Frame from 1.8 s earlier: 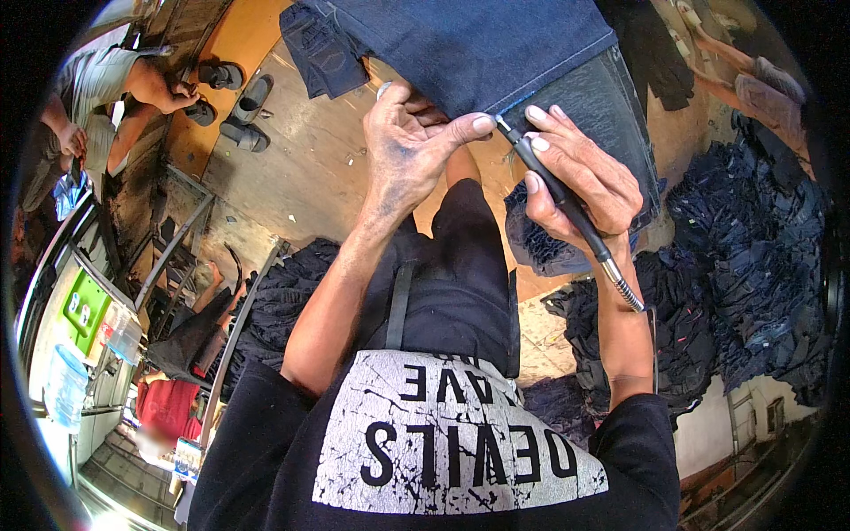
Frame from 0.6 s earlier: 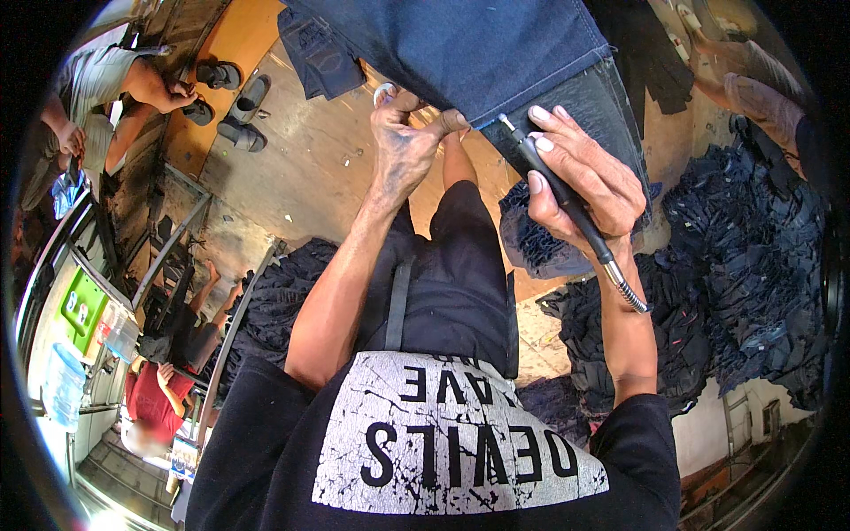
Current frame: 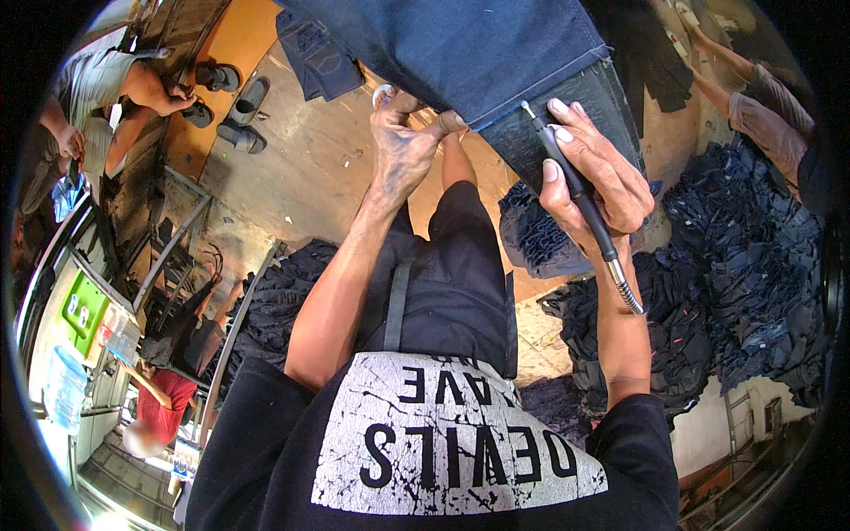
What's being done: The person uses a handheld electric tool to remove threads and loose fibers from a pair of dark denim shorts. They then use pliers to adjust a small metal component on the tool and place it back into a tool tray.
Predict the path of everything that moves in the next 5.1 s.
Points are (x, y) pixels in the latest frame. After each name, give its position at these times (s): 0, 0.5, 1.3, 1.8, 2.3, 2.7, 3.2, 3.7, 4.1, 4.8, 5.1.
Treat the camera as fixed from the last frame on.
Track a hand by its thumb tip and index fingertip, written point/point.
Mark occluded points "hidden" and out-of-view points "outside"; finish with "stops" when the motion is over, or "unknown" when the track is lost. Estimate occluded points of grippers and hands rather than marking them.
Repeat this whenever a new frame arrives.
black handheld rotary tool with flexible shaft: (579, 194) (595, 189) (607, 175) (585, 189) (567, 205) (563, 203) (670, 205) (597, 126) (626, 142) (647, 206) (661, 170)
dark denim shorts with white logo: (471, 46) (454, 36) (450, 36) (482, 43) (492, 39) (493, 39) outside outside (464, 14) (530, 71) (529, 62)
left hand: (465, 120)/(430, 126) (458, 115)/(433, 119) (464, 117)/(443, 108) (449, 119)/(445, 118) (478, 108)/(464, 95) (478, 107)/(466, 100) (376, 115)/(338, 67) outside outside outside outside
right hand: (555, 155)/(561, 128) (567, 144)/(578, 120) (587, 131)/(597, 108) (563, 151)/(567, 125) (540, 167)/(538, 143) (531, 170)/(531, 146) (703, 160)/(676, 118) (578, 73)/(606, 67) (624, 113)/(632, 97) (640, 160)/(659, 156) (648, 118)/(657, 113)

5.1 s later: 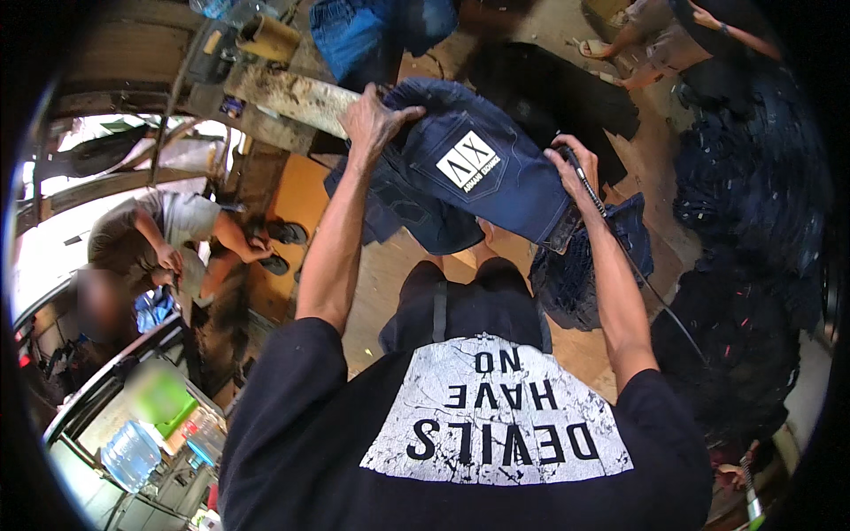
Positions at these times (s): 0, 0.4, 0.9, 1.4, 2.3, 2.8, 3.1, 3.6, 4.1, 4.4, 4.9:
black handheld rotary tool with flexible shaft: (580, 174) (497, 189) (460, 184) (457, 188) (475, 173) (468, 174) (467, 173) (470, 171) (470, 172) (470, 172) (491, 154)
dark denim shorts with white logo: (474, 162) (463, 154) (438, 144) (440, 150) (439, 154) (441, 151) (442, 149) (442, 149) (445, 148) (441, 149) (434, 152)
left hand: (420, 116)/(382, 91) (417, 146)/(400, 108) (417, 170)/(409, 113) stops
right hand: (552, 151)/(556, 144) (473, 166)/(476, 151) (447, 177)/(440, 161) (445, 180)/(436, 164) (461, 166)/(456, 149) stops

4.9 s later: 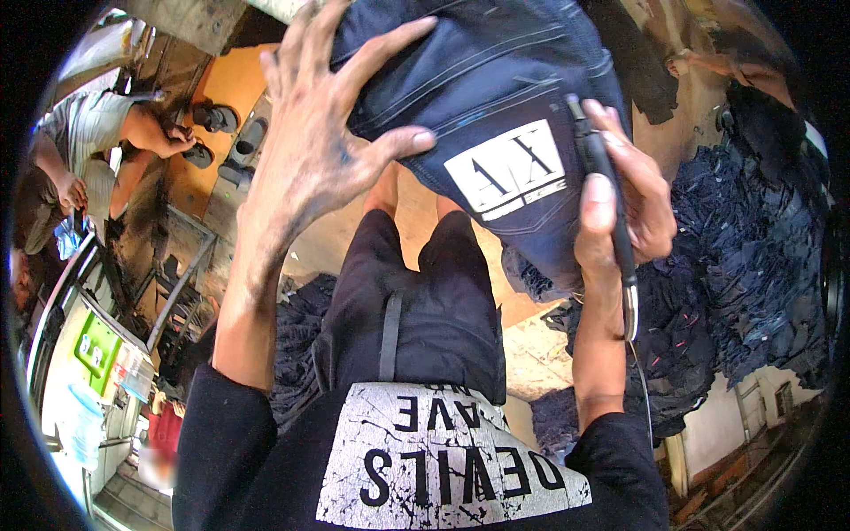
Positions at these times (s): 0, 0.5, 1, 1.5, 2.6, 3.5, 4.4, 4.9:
black handheld rotary tool with flexible shaft: (610, 203) (581, 198) (569, 193) (572, 186) (571, 188) (636, 244) (559, 249) (590, 204)
dark denim shorts with white logo: (491, 119) (498, 120) (501, 119) (498, 115) hidden (490, 109) (462, 77) (472, 96)
left hand: (448, 140)/(436, 25) (469, 122)/(556, 78) (432, 107)/(549, 74) (434, 108)/(555, 78) unknown
right hand: (586, 167)/(600, 127) (563, 159)/(564, 125) (542, 157)/(542, 128) (548, 153)/(549, 114) (548, 157)/(548, 117) (616, 193)/(643, 187) (525, 218)/(547, 208) (556, 162)/(563, 126)

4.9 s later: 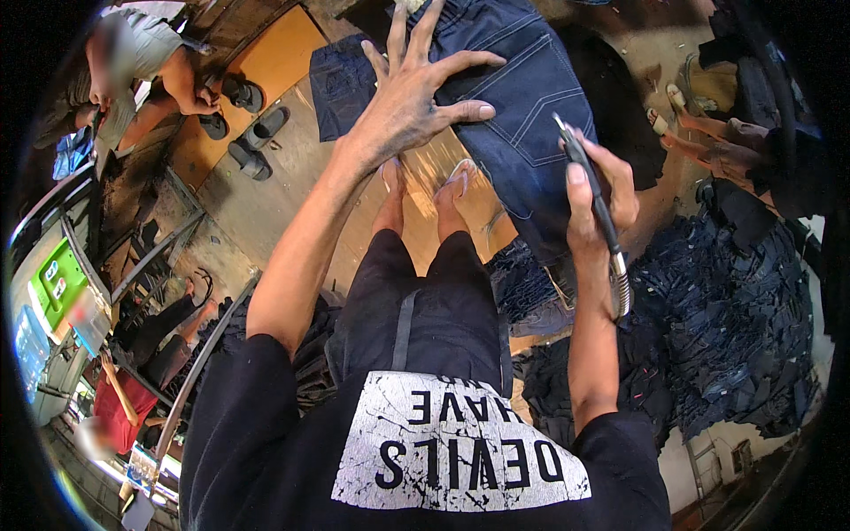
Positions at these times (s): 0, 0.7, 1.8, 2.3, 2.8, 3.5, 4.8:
black handheld rotary tool with flexible shaft: (595, 199) (542, 150) (537, 141) (561, 123) (557, 124) (555, 116) (579, 173)
dark denim shorts with white logo: (521, 117) (510, 96) hidden (506, 100) stops
left hand: (484, 115)/(486, 57) (472, 123)/(513, 52) unknown
right hand: (576, 167)/(583, 146) (508, 121)/(511, 102) (510, 117)/(509, 92) (535, 104)/(538, 79) (529, 104)/(531, 83) (531, 98)/(531, 75) (554, 139)/(563, 118)

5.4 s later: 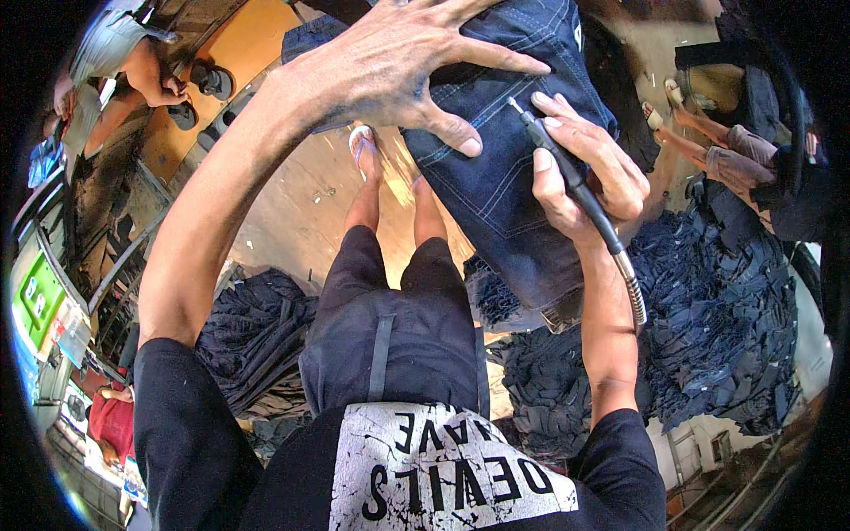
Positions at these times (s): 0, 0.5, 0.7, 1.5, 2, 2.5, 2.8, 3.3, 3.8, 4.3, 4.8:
black handheld rotary tool with flexible shaft: (579, 191) (575, 187) (576, 183) (577, 179) (654, 192) (598, 272) (596, 296) (541, 387) (495, 375) (436, 369) (530, 341)
dark denim shorts with white logo: (505, 153) (509, 161) (510, 162) (515, 165) (506, 150) (477, 99) (497, 95) (524, 249) (376, 151) (328, 73) (328, 73)
right hand: (544, 146)/(551, 122) (539, 146)/(545, 122) (543, 144)/(547, 116) (547, 140)/(553, 110) (670, 169)/(662, 127) (600, 243)/(617, 241) (610, 285)/(619, 285) (552, 371)/(558, 374) (497, 344)/(505, 343) (435, 338)/(445, 336) (538, 320)/(550, 332)

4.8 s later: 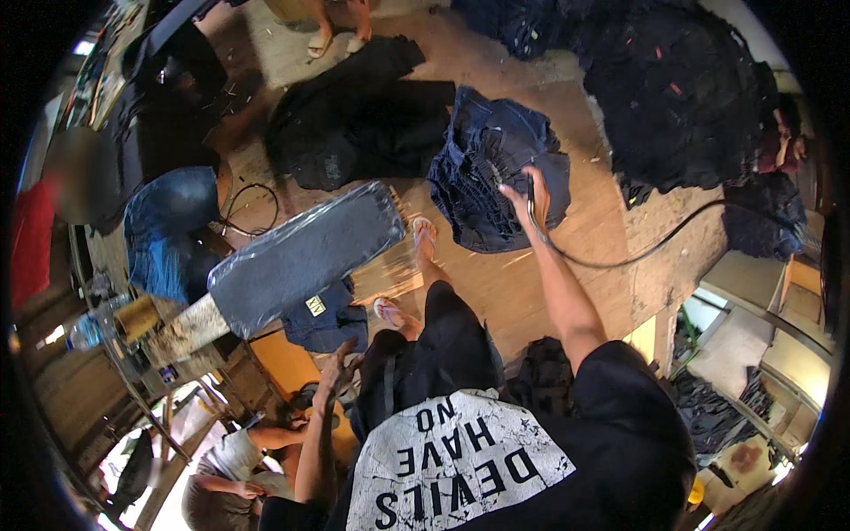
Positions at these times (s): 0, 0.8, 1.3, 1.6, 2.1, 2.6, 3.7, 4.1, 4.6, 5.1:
black handheld rotary tool with flexible shaft: (530, 199) (531, 207) (495, 213) (467, 252) (296, 322) (320, 237) (265, 303) stops
dark denim shorts with elastic waist: (494, 170) (488, 190) (467, 144) (443, 175) (340, 233) (339, 230) (364, 215) stops
left hand: (361, 355)/(355, 340) (495, 167)/(488, 142) (495, 187)/(504, 160) (371, 166)/(399, 152) (232, 310)/(219, 282) (263, 292)/(247, 284) (248, 316)/(237, 278) (245, 312)/(234, 275) (247, 313)/(235, 277) (240, 315)/(229, 275)
right hand: (503, 191)/(523, 174) (495, 186)/(517, 178) (480, 183)/(500, 178) (448, 227)/(460, 210) (268, 318)/(260, 300) (291, 254)/(287, 228) (262, 304)/(251, 292) stops

